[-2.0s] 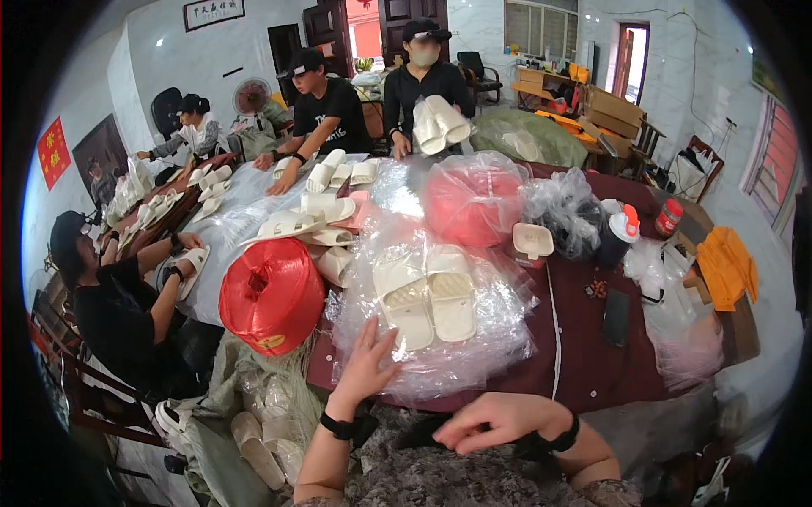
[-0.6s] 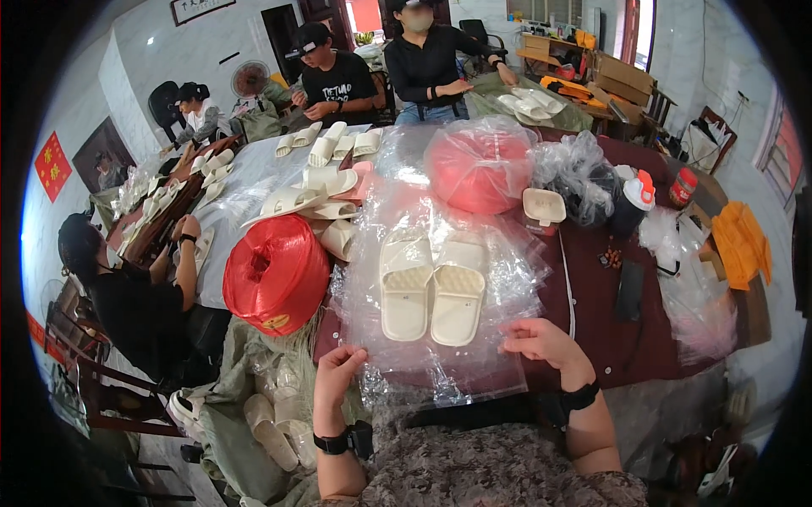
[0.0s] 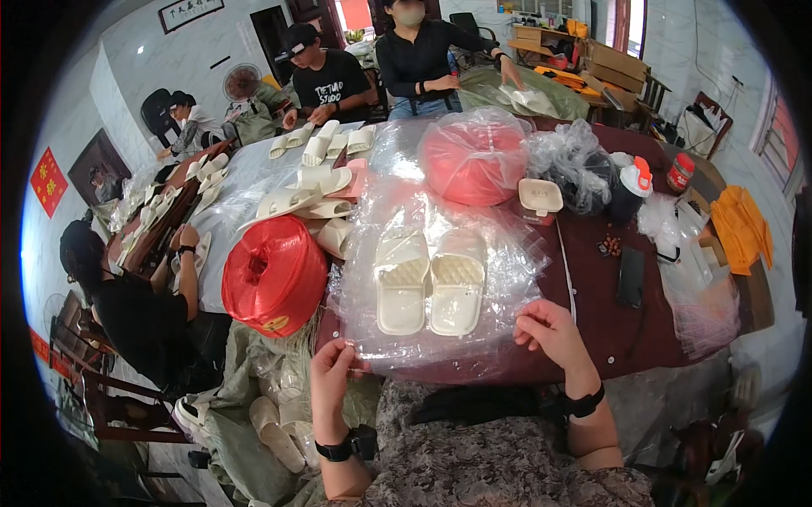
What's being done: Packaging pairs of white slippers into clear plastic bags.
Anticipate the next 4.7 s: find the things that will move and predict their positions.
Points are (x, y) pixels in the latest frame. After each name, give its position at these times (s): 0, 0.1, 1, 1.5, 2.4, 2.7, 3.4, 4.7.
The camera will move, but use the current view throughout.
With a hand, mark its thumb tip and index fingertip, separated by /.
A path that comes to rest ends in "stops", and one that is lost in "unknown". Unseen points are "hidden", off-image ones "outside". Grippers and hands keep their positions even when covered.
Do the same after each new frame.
pair of white slippers in clear bag: (430, 284) (430, 282) (430, 288) (436, 294) (438, 326) (423, 345) (273, 405) (297, 394)
left hand: (351, 346)/(356, 346) (346, 337)/(351, 336) (378, 360)/(360, 348) (399, 359)/(389, 350) (422, 377)/(421, 360) (403, 395)/(398, 372) (269, 435)/(260, 425) (334, 395)/(330, 390)
right hand: (519, 324)/(516, 320) (523, 313)/(519, 308) (500, 336)/(517, 314) (492, 351)/(510, 322) (463, 392)/(462, 374) (485, 285)/(482, 275) (469, 337)/(473, 301) (467, 339)/(471, 305)

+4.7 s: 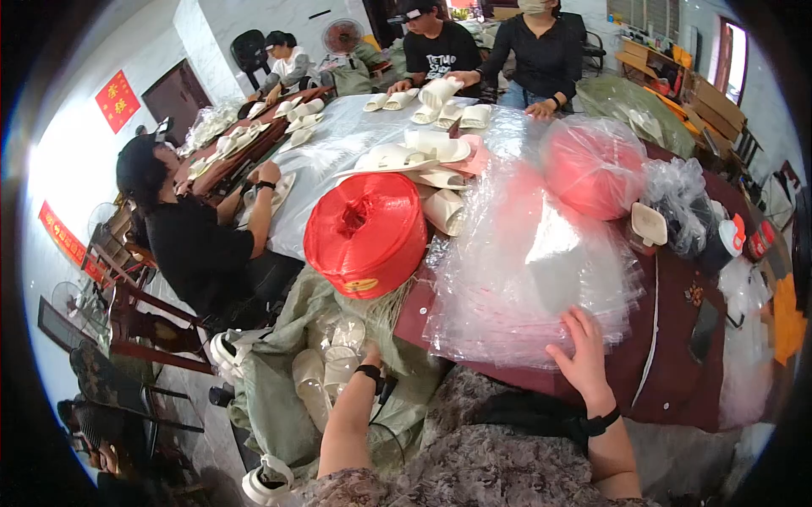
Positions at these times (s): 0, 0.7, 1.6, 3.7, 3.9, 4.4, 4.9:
pair of white slippers in clear bag: (343, 352) (333, 338) hidden hidden hidden hidden hidden
pair of white slippers: (412, 153) (412, 153) (396, 163) (557, 296) stops
left hand: (381, 363)/(377, 356) (362, 354)/(352, 344) (399, 174)/(378, 161) (530, 354)/(537, 324) stops
right hand: (553, 348)/(568, 316) (554, 350)/(571, 319) (543, 356)/(563, 322) (687, 325)/(708, 330) (684, 326)/(708, 337) (687, 326)/(709, 334) (679, 331)/(711, 335)

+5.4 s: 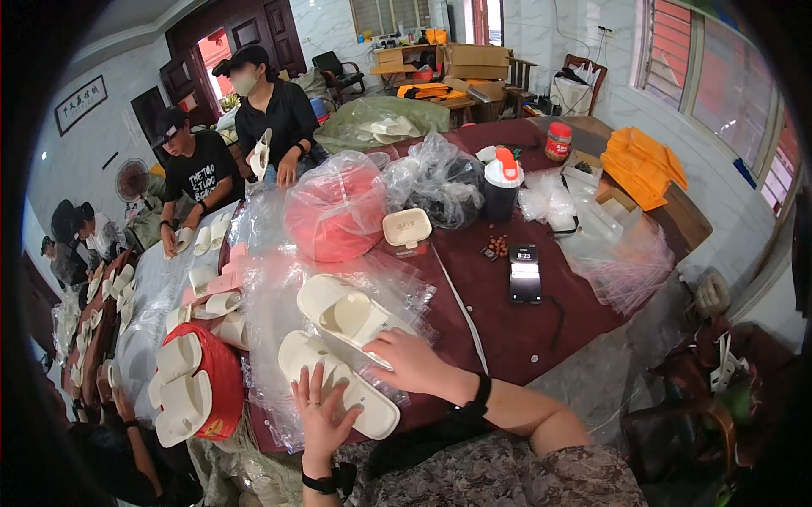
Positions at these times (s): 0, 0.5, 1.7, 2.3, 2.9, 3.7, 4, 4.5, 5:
pair of white slippers: (348, 352) (347, 352) (339, 341) (338, 337) (367, 347) (413, 362) (410, 374) (408, 407) (403, 414)
left hand: (360, 411)/(346, 388) (354, 408)/(343, 386) (298, 361)/(275, 343) (308, 370)/(278, 347) (327, 387)/(292, 359) (344, 387)/(340, 365) (331, 370)/(334, 360) (314, 350)/(325, 349) (329, 365)/(329, 351)
right hand: (369, 373)/(369, 352) (345, 360)/(343, 324) (325, 352)/(339, 339) (316, 330)/(334, 327) (352, 343)/(370, 344) (415, 362)/(434, 366) (422, 380)/(419, 363) (415, 414)/(419, 401) (416, 424)/(407, 407)

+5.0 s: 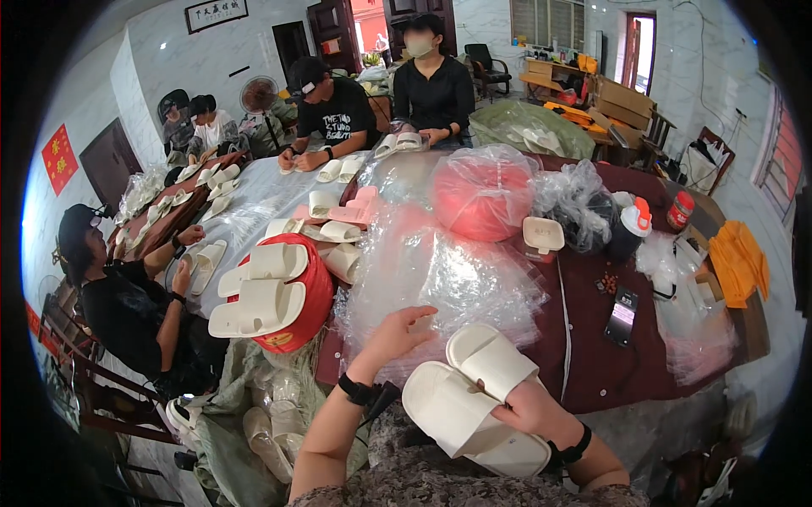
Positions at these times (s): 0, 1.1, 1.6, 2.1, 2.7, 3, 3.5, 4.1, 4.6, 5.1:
pair of white slippers: (482, 395) (487, 342) (453, 330) (456, 336) (438, 337) (451, 328) (434, 303) (433, 298) (432, 298) (439, 311)
clear plastic bag: (438, 294) (442, 293) (445, 297) (445, 300) (438, 307) (441, 316) (433, 310) stops
left hand: (431, 327)/(434, 315) (444, 314)/(450, 305) (432, 344)/(446, 333) (427, 349)/(456, 328) (382, 310)/(406, 302) (417, 345)/(437, 340) (413, 366)/(424, 352) (406, 356)/(419, 357) (407, 353)/(423, 354) (390, 370)/(398, 362)
right hand: (489, 409)/(487, 391) (478, 331)/(496, 337) (452, 323)/(467, 327) (449, 333)/(463, 337) (448, 329)/(465, 340) (457, 312)/(469, 323) (434, 294)/(449, 288) (459, 360)/(460, 325) (439, 363)/(436, 343) (479, 407)/(473, 394)

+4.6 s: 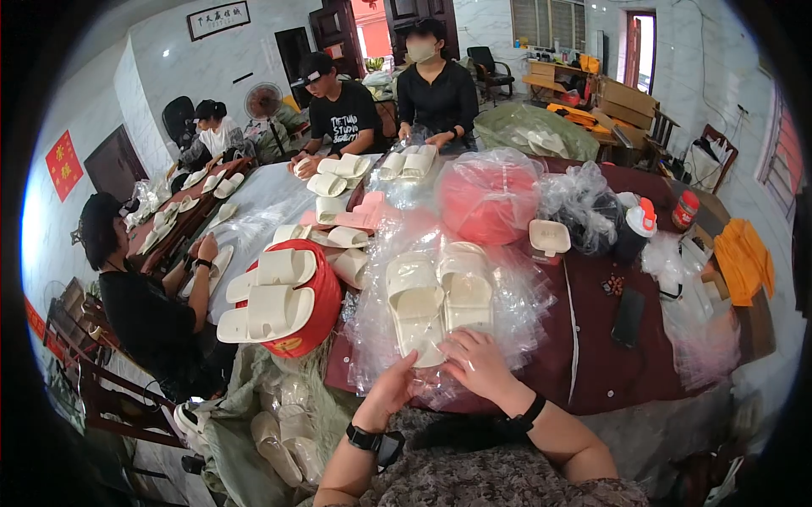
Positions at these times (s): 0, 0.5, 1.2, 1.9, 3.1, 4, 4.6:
left hand: (415, 357)/(431, 357) (399, 374)/(407, 365) (381, 384)/(375, 359) (392, 394)/(390, 390) (450, 381)/(443, 349) unknown
right hand: (448, 366)/(445, 347) (487, 410)/(481, 397) (534, 344)/(539, 327) (537, 366)/(537, 364) (525, 350)/(534, 344) (529, 369)/(534, 339) (479, 377)/(480, 358)

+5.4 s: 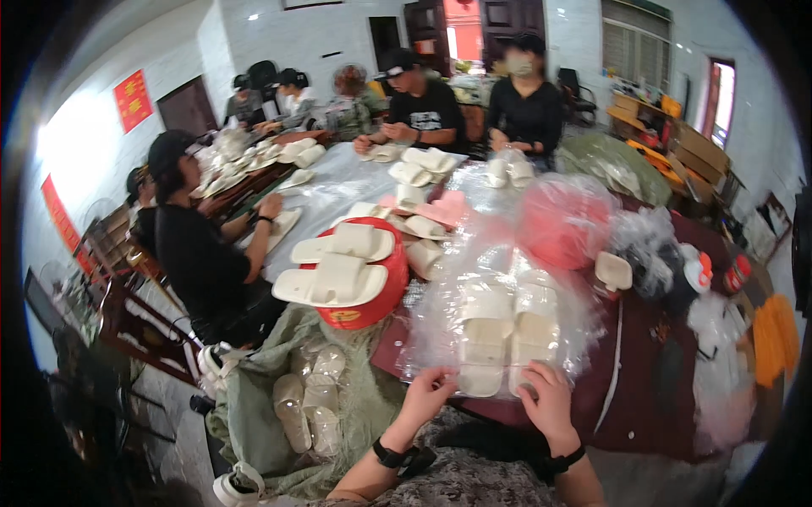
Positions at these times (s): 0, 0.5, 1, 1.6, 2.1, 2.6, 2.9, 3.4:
pair of white slippers: (510, 337) (503, 339) (501, 353) (482, 357) (294, 340) (325, 383) (326, 371) (296, 372)
clear plastic bag: (507, 337) (502, 339) (500, 353) (482, 358) (294, 340) (325, 383) (326, 371) (296, 372)
left hand: (454, 385)/(451, 373) (470, 379)/(468, 370) (474, 395)/(478, 384) (460, 405)/(468, 387) (283, 424)/(277, 396) (319, 409)/(315, 399) (315, 390)/(306, 381) (280, 389)/(286, 386)
right hand: (523, 390)/(529, 374) (528, 390)/(534, 378) (527, 402)/(551, 379) (534, 379)/(535, 375) (534, 366)/(540, 342) stops

